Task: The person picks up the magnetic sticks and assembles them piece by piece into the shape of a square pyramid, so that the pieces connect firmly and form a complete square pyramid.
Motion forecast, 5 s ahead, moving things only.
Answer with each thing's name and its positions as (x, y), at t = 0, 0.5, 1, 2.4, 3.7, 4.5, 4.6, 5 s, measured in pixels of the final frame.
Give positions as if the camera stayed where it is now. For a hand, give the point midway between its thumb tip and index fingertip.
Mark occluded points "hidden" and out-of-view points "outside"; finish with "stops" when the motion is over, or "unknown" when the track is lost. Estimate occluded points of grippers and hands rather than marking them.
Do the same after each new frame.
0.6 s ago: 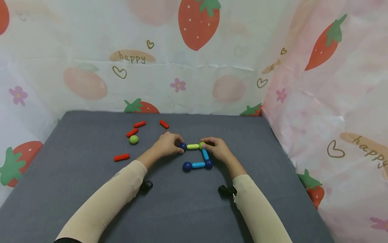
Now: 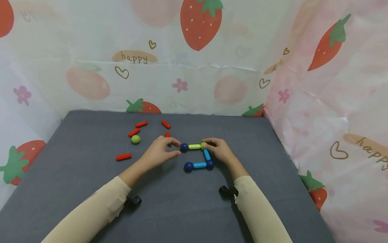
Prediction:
red magnetic stick: (124, 157) (124, 157) (124, 157) (126, 156) (166, 154) (180, 153) (180, 153) (184, 154)
left hand: (179, 147) (159, 146) (134, 150) (131, 155) (167, 150) (179, 151) (180, 151) (182, 152)

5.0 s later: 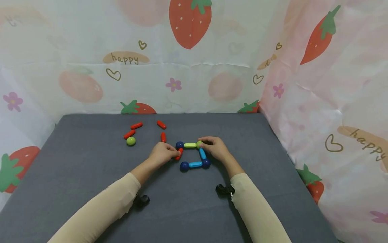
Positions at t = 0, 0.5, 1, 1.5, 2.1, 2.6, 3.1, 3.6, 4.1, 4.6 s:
magnetic stick-and-ball frame: (195, 155) (194, 155) (192, 156) (191, 156) (186, 158) (182, 158) (175, 160) stops
dark blue magnetic ball: (179, 146) (179, 146) (179, 147) (179, 147) (175, 148) (171, 149) (164, 151) stops
red magnetic stick: (179, 154) (179, 154) (181, 156) (180, 156) (175, 157) (171, 158) (164, 160) stops
left hand: (178, 152) (178, 152) (180, 154) (179, 155) (173, 156) (170, 165) (163, 167) (160, 167) (147, 151) (129, 129)
right hand: (196, 141) (196, 141) (196, 141) (195, 143) (192, 144) (188, 145) (182, 145) stops

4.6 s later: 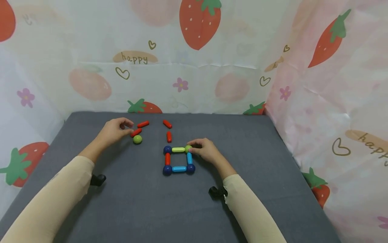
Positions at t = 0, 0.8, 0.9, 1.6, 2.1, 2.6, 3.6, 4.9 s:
red magnetic stick: (136, 132) (137, 132) (137, 132) (131, 122) (146, 134) (162, 155) (167, 163) (167, 164)
left hand: (136, 128) (139, 132) (138, 132) (134, 124) (148, 135) (164, 155) (167, 163) (168, 147)

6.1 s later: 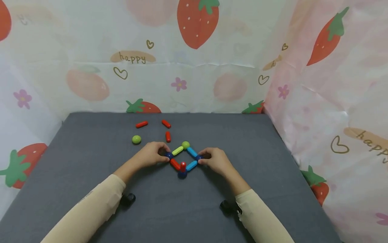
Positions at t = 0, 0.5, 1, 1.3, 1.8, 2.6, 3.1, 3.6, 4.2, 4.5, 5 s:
dark blue magnetic ball: (170, 156) (177, 166) (180, 169) stops
red magnetic stick: (175, 165) (188, 168) stops
red magnetic stick: (183, 167) (200, 164) stops
red magnetic stick: (168, 136) (168, 136) (168, 136) (168, 136) (168, 137) (169, 135) (169, 133) (170, 137) (177, 159) (178, 163) (178, 164)
left hand: (169, 153) (176, 164) (177, 164) (173, 146) (168, 133) (168, 135) (168, 134) (170, 139) (176, 158) (177, 161) (176, 149)
right hand: (195, 155) (196, 146) stops

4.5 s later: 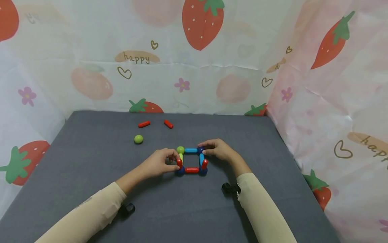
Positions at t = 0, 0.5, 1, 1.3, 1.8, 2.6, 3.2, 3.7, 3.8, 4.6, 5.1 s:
dark blue magnetic ball: (181, 171) (181, 171) (181, 171) (181, 171) (181, 171) (187, 175) (200, 171) stops
red magnetic stick: (192, 171) (192, 171) (192, 171) (192, 171) (192, 171) (197, 168) (201, 158) stops
red magnetic stick: (205, 164) (205, 164) (205, 164) (205, 164) (205, 164) (206, 156) (203, 145) stops
red magnetic stick: (180, 164) (180, 164) (180, 164) (180, 164) (180, 164) (187, 168) (202, 165) stops
left hand: (179, 162) (178, 150) (181, 147) (181, 148) (181, 148) (176, 154) (177, 163) (176, 153) (175, 146) (171, 123) (172, 126)
right hand: (197, 147) (197, 147) (197, 147) (199, 146) (205, 163) (202, 158) (199, 147) stops

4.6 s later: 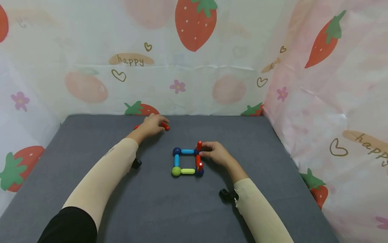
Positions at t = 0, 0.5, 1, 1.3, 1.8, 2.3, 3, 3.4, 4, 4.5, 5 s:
dark blue magnetic ball: (199, 173) (199, 173) (199, 173) (199, 173) (199, 173) (199, 173) (199, 173) (200, 172) (200, 170) (202, 163) (199, 152)
red magnetic stick: (198, 161) (198, 161) (198, 161) (198, 161) (198, 161) (198, 161) (198, 161) (198, 161) (197, 160) (196, 155) (189, 150)
red magnetic stick: (199, 146) (199, 146) (199, 146) (199, 146) (199, 146) (199, 146) (199, 146) (199, 146) (197, 144) (191, 141) (179, 142)
red magnetic stick: (201, 167) (201, 167) (201, 167) (201, 167) (201, 167) (201, 167) (201, 167) (201, 167) (201, 165) (204, 158) (202, 147)
red magnetic stick: (166, 126) (166, 126) (167, 127) (170, 126) (176, 146) (176, 162) (176, 164) (176, 165) (177, 165) (184, 167) (197, 165)
left hand: (167, 125) (168, 127) (170, 128) (171, 127) (175, 145) (175, 158) (175, 161) (175, 162) (175, 147) (173, 154) (172, 163)
right hand: (195, 148) (196, 148) (195, 148) (195, 148) (195, 148) (195, 148) (200, 149) (198, 164) (196, 166) (199, 159) (196, 149)

